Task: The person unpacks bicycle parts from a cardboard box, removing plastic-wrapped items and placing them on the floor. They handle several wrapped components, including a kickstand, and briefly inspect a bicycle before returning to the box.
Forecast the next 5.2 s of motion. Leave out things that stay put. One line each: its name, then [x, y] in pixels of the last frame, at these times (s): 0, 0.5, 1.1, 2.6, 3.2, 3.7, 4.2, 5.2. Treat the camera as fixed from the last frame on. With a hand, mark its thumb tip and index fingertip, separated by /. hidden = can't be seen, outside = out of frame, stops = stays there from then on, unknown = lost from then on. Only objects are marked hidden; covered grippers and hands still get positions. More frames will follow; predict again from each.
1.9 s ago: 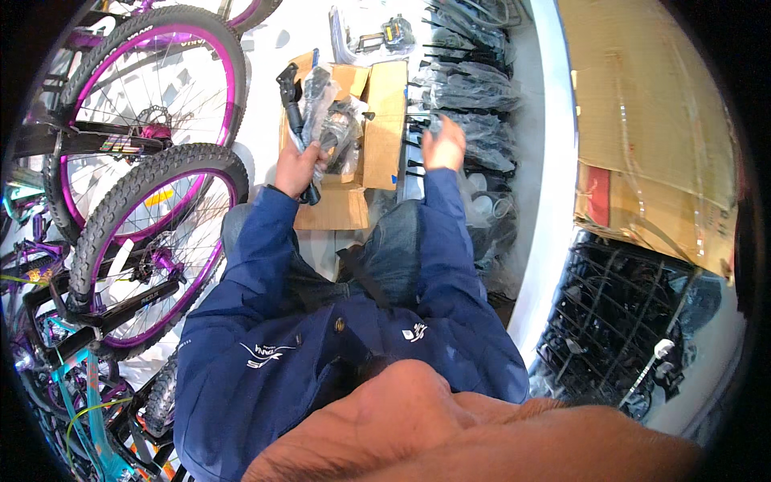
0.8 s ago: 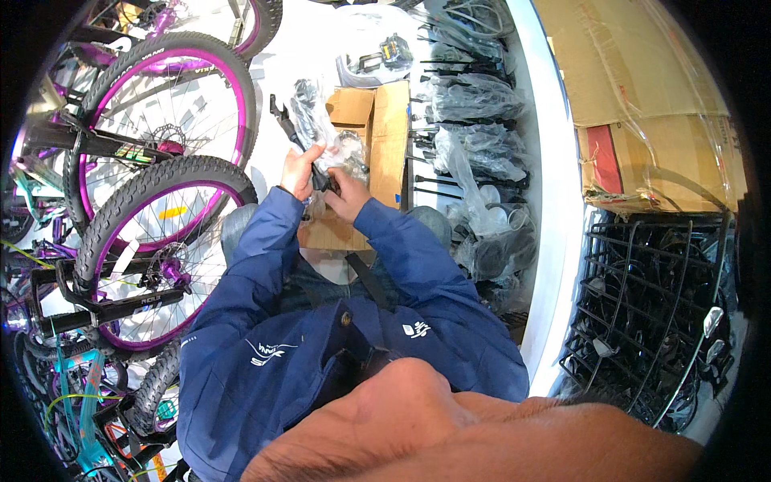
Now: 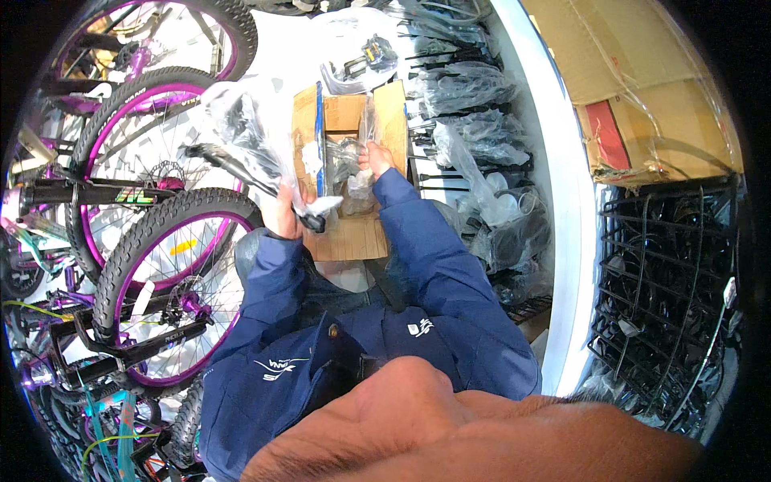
bundle of black kickstands in plastic wrap: [251, 163] [305, 145] [295, 147] [277, 156] [306, 160] [265, 157] [263, 152] [270, 158]
crumpled clear plastic wrapper: hidden hidden hidden hidden hidden [333, 193] [329, 177] [472, 115]
left hand: [286, 180]/[294, 187] [320, 165]/[322, 155] [313, 169]/[327, 159] [295, 167]/[298, 161] [317, 174]/[327, 168] [277, 165]/[274, 158] stops
right hand: [367, 140]/[363, 146] [345, 160]/[346, 141] [324, 184]/[322, 163] [342, 173]/[347, 171] [323, 197]/[326, 188] [398, 168]/[409, 162] [328, 189]/[331, 189] [482, 148]/[500, 137]

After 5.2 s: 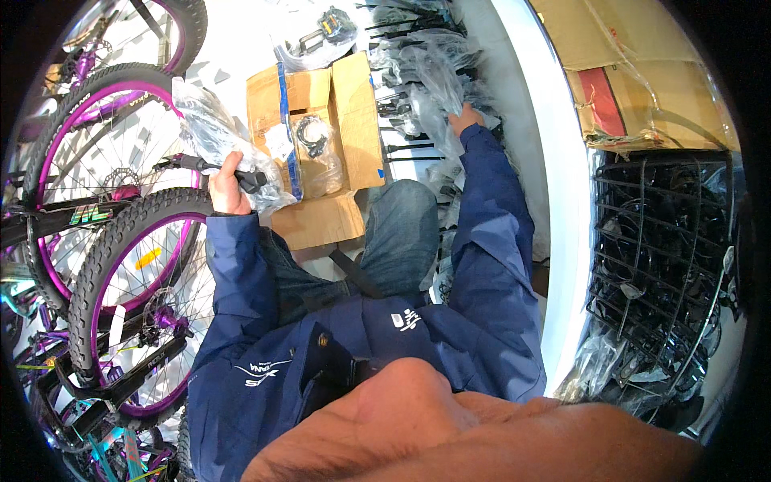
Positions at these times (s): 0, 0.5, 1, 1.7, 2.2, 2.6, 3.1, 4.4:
bundle of black kickstands in plastic wrap: [227, 147] [232, 153] [239, 157] [237, 160] [239, 160] [245, 170] [276, 267] [257, 316]
open cardboard box with blue tape: [313, 147] [313, 147] [313, 147] [313, 147] [316, 145] [315, 139] [320, 156] [327, 199]
bagged coil of cable: [313, 135] [311, 130] [303, 142] [302, 38] stops
left hand: [237, 154]/[238, 146] [247, 162]/[242, 153] [249, 165]/[250, 157] [246, 164]/[250, 157] [247, 171]/[253, 166] [251, 188]/[267, 182] [297, 305]/[306, 300] [266, 373]/[286, 363]
right hand: [450, 115]/[468, 102] [305, 138]/[306, 133] [302, 151]/[302, 139] [346, 68]/[368, 57] [318, 243]/[314, 225] [306, 218]/[303, 216] [408, 154]/[432, 125] [366, 263]/[366, 248]

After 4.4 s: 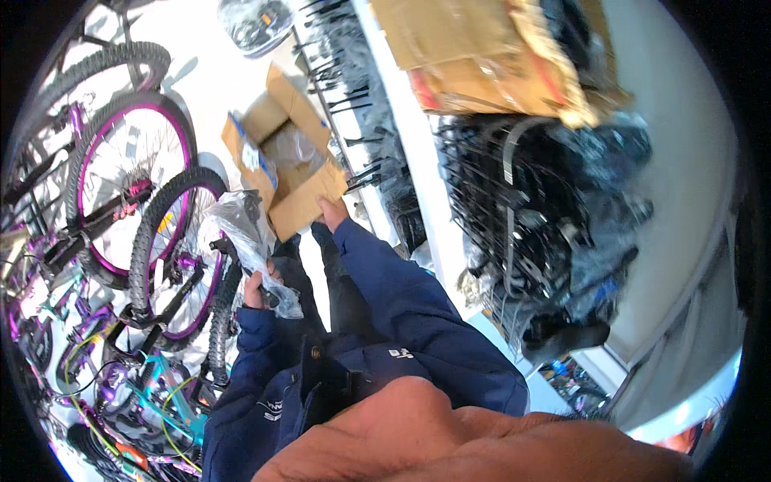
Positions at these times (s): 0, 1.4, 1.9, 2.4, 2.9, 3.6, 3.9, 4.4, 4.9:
bundle of black kickstands in plastic wrap: [247, 241] [272, 262] [307, 297] [226, 220] hidden hidden hidden hidden hidden
open cardboard box with blue tape: [286, 154] [399, 322] hidden hidden hidden hidden hidden hidden hidden
left hand: [256, 274]/[267, 267] [275, 276]/[280, 273] [341, 334]/[341, 315] [390, 406]/[404, 327] unknown
right hand: [317, 195]/[318, 184] [422, 344]/[422, 344] [396, 311]/[378, 298] [365, 365]/[348, 335] unknown

